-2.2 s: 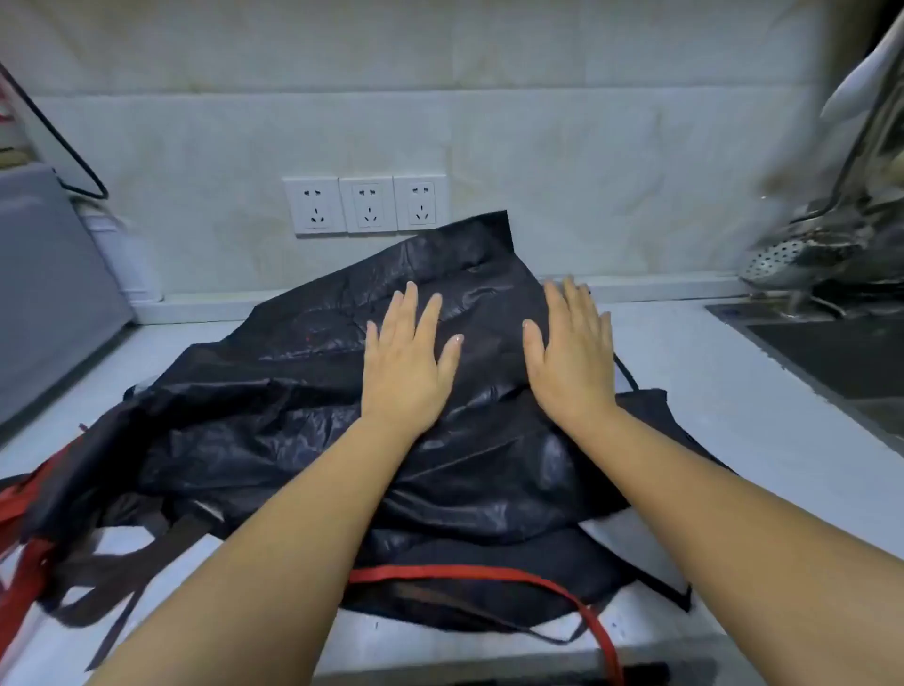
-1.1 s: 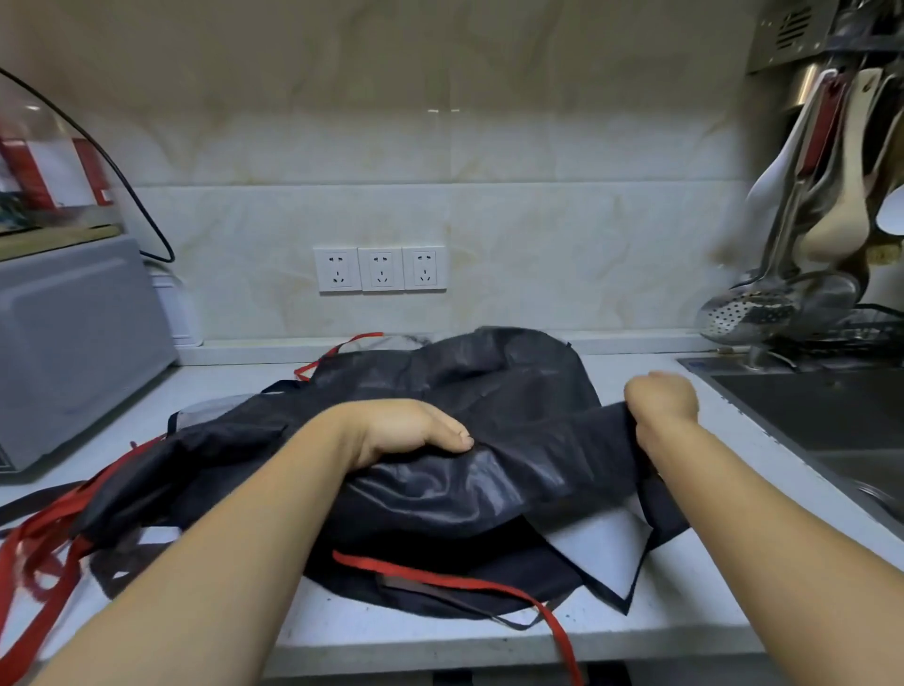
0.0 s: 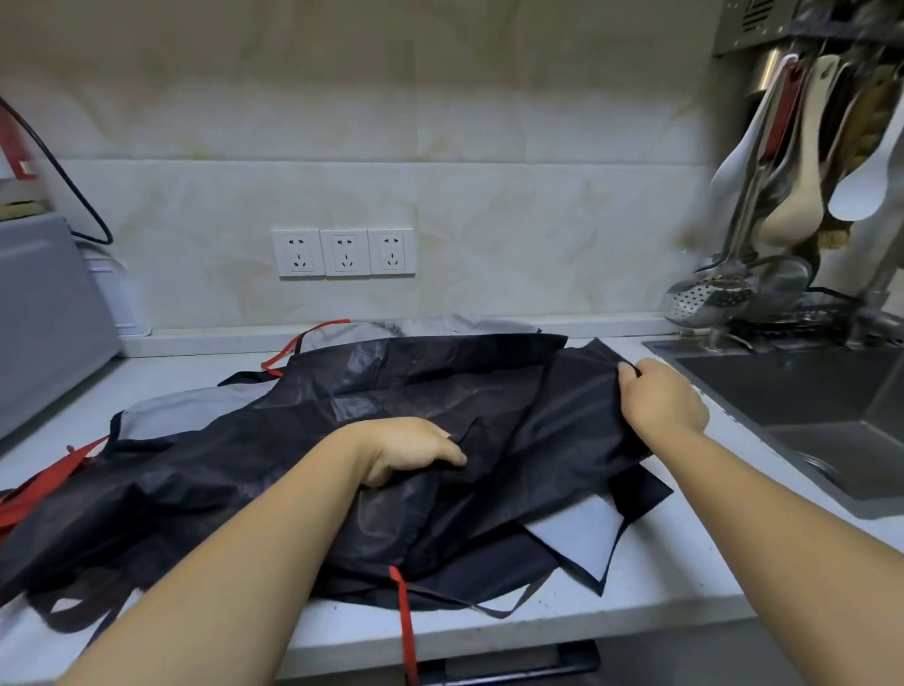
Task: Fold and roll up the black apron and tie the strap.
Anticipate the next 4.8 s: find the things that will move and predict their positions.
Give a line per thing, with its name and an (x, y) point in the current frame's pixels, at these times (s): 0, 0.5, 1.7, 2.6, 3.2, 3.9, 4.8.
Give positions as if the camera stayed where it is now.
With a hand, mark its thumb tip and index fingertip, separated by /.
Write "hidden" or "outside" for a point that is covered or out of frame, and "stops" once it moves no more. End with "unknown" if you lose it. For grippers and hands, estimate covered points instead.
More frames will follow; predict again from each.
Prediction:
black apron with red straps: (374, 410) (407, 487) (391, 472) (426, 433) (363, 465) (364, 463) (378, 467)
left hand: (463, 465)/(464, 473) (437, 436)/(415, 440) (317, 510)/(329, 443) (117, 362)/(129, 388) (78, 550)/(20, 555) (90, 478)/(74, 497) (260, 501)/(257, 462)
right hand: (635, 363)/(637, 394) (473, 436)/(486, 396) (366, 442)/(366, 457) (364, 474)/(383, 428) (190, 627)/(193, 513) (206, 562)/(198, 525) (256, 532)/(255, 503)

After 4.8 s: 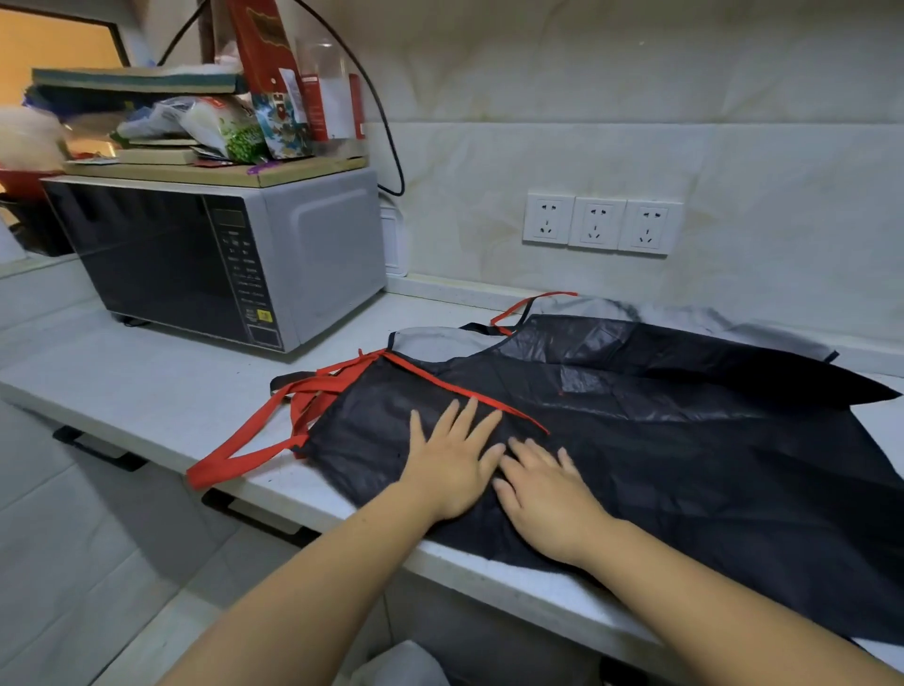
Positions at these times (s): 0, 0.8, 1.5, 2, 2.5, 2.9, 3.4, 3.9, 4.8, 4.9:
black apron with red straps: (614, 453) (632, 450) (617, 457) (628, 466) (626, 468) (626, 469) (623, 485) (628, 478) (580, 481) (577, 487)
left hand: (498, 445)/(496, 409) (635, 402)/(601, 384) (600, 385)/(596, 369) (615, 418)/(613, 411) (612, 417)/(613, 412) (611, 417)/(611, 411) (593, 429)/(639, 379) (606, 431)/(589, 432) (402, 401)/(397, 405) (376, 409)/(371, 411)
right hand: (495, 471)/(491, 444) (687, 369)/(668, 350) (694, 389)/(680, 370) (680, 398)/(668, 377) (688, 394)/(672, 384) (697, 381)/(680, 381) (731, 463)/(743, 463) (698, 453)/(716, 429) (584, 450)/(581, 424) (584, 450)/(582, 424)

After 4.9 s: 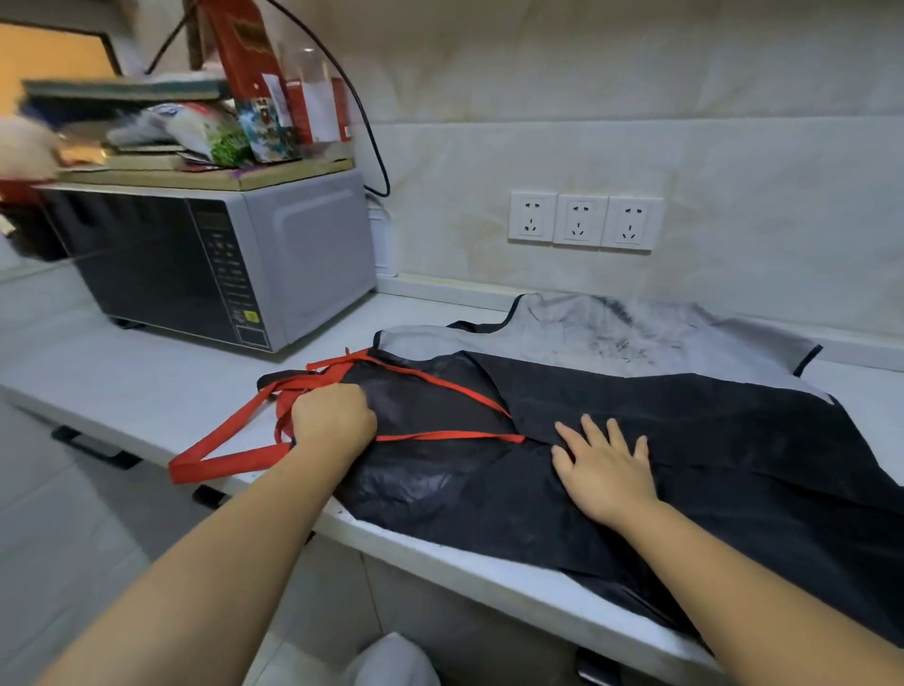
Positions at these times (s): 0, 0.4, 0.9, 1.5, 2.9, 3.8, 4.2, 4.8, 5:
black apron with red straps: (551, 481) (552, 476) (611, 432) (590, 474) (595, 487) (592, 491) (591, 490) (553, 486) (549, 483)
left hand: (353, 407)/(349, 409) (507, 424)/(508, 404) (621, 461)/(626, 439) (557, 420)/(543, 408) (566, 445)/(573, 439) (594, 437)/(586, 424) (598, 439)/(589, 418) (521, 419)/(503, 392) (459, 407)/(433, 380)
right hand: (558, 444)/(558, 418) (563, 438)/(557, 420) (630, 398)/(616, 364) (683, 430)/(663, 422) outside outside (779, 459)/(822, 449) (581, 434)/(594, 408) (578, 433)/(591, 408)

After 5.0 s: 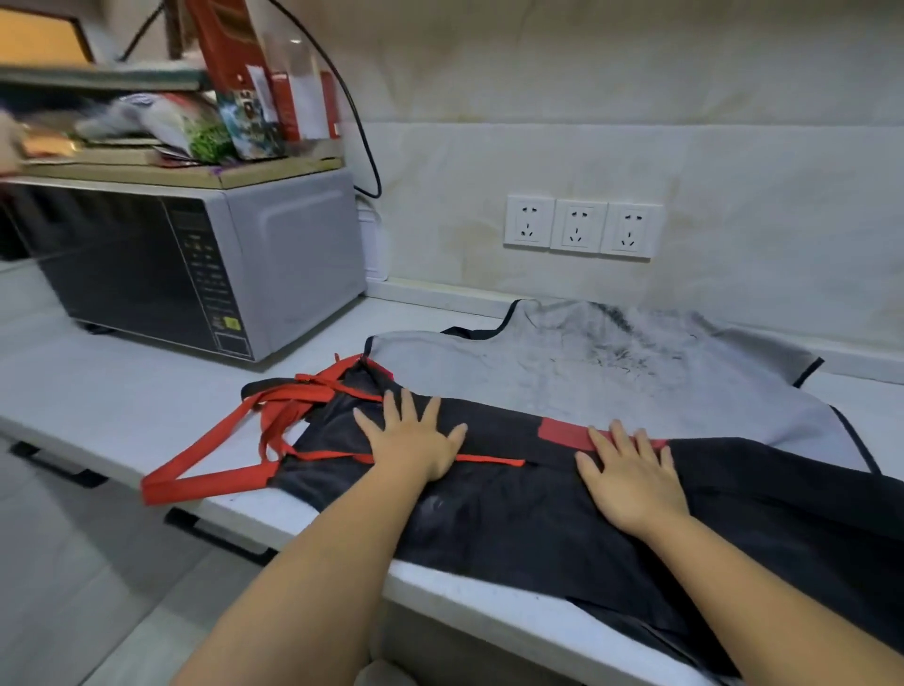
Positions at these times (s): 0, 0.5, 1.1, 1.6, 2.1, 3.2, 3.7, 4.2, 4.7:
black apron with red straps: (551, 502) (553, 506) (563, 487) (550, 459) (568, 463) (570, 454) (549, 460) stops
left hand: (456, 422)/(428, 392) (501, 520)/(524, 451) (466, 499)/(505, 503) (386, 411)/(390, 414) (370, 417)/(346, 423) (583, 446)/(572, 420) (733, 504)/(725, 456) (781, 517)/(746, 458) (794, 526)/(784, 481)
right hand: (582, 450)/(593, 422) (576, 452)/(578, 430) (577, 570)/(530, 508) (626, 482)/(647, 468) (468, 470)/(462, 435) (603, 482)/(582, 454) (894, 499)/outside outside outside

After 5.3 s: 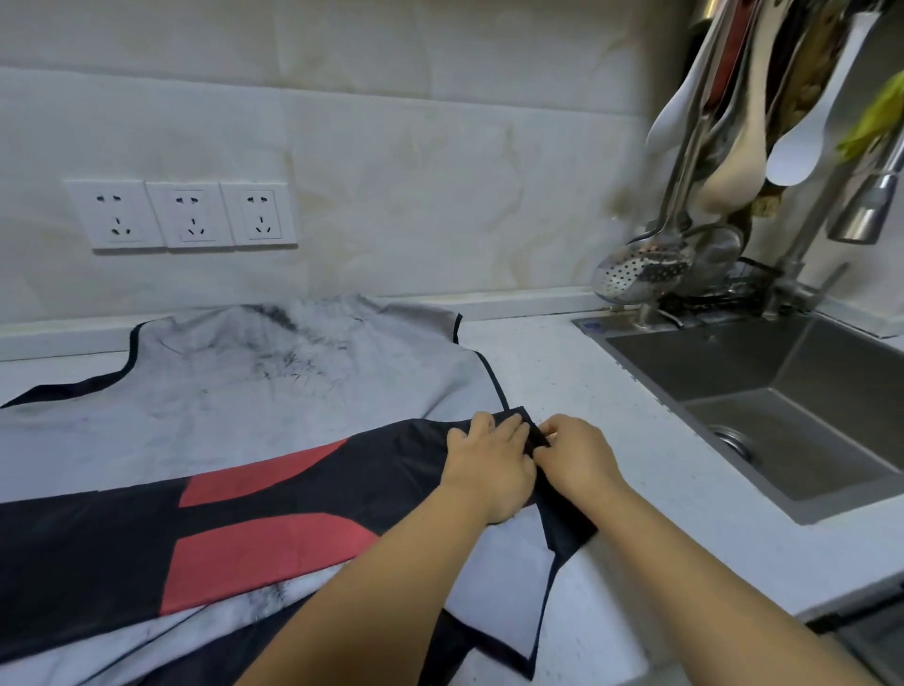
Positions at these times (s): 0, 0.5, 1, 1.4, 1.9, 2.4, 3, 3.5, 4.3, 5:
black apron with red straps: (198, 523) (202, 526) (203, 525) (202, 525) (198, 527) (196, 527) (182, 527) (185, 529) (161, 543) (128, 549)
left hand: (524, 449)/(521, 423) (504, 444)/(514, 423) (510, 437)/(516, 440) (504, 432)/(502, 428) (484, 425)/(494, 421) (482, 433)/(488, 435) (468, 466)/(476, 429) (455, 465)/(461, 450) (421, 472)/(436, 460) (415, 495)/(420, 458)
right hand: (547, 447)/(539, 445) (543, 446)/(544, 457) (537, 442)/(533, 441) (540, 453)/(538, 464) (512, 449)/(505, 451) (524, 446)/(520, 455) (495, 453)/(501, 457) (487, 437)/(483, 451) (458, 435)/(457, 449) (440, 441)/(436, 445)

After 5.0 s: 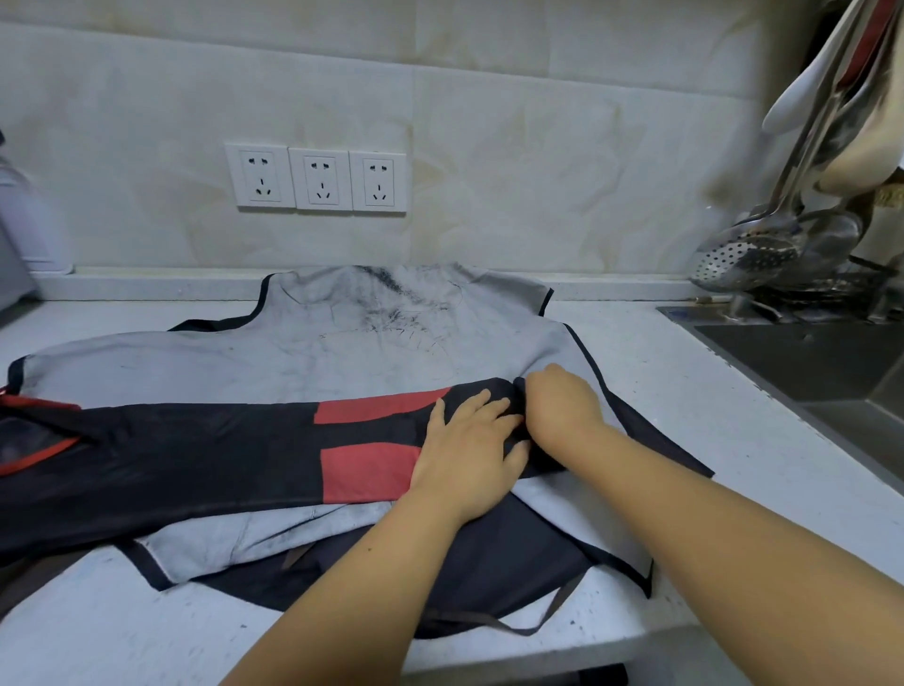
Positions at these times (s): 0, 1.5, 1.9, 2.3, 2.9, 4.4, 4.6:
black apron with red straps: (275, 453) (248, 455) (229, 458) (212, 458) (185, 465) (160, 463) (159, 466)
left hand: (525, 436)/(525, 408) (466, 423)/(466, 373) (461, 419)/(459, 370) (464, 445)/(461, 429) (431, 448)/(437, 432) (407, 455)/(406, 437) (403, 461)/(389, 445)
right hand: (543, 394)/(537, 399) (488, 399)/(489, 402) (485, 414)/(497, 414) (463, 406)/(472, 393) (442, 415)/(461, 417) (391, 418)/(390, 400) (377, 428)/(392, 428)

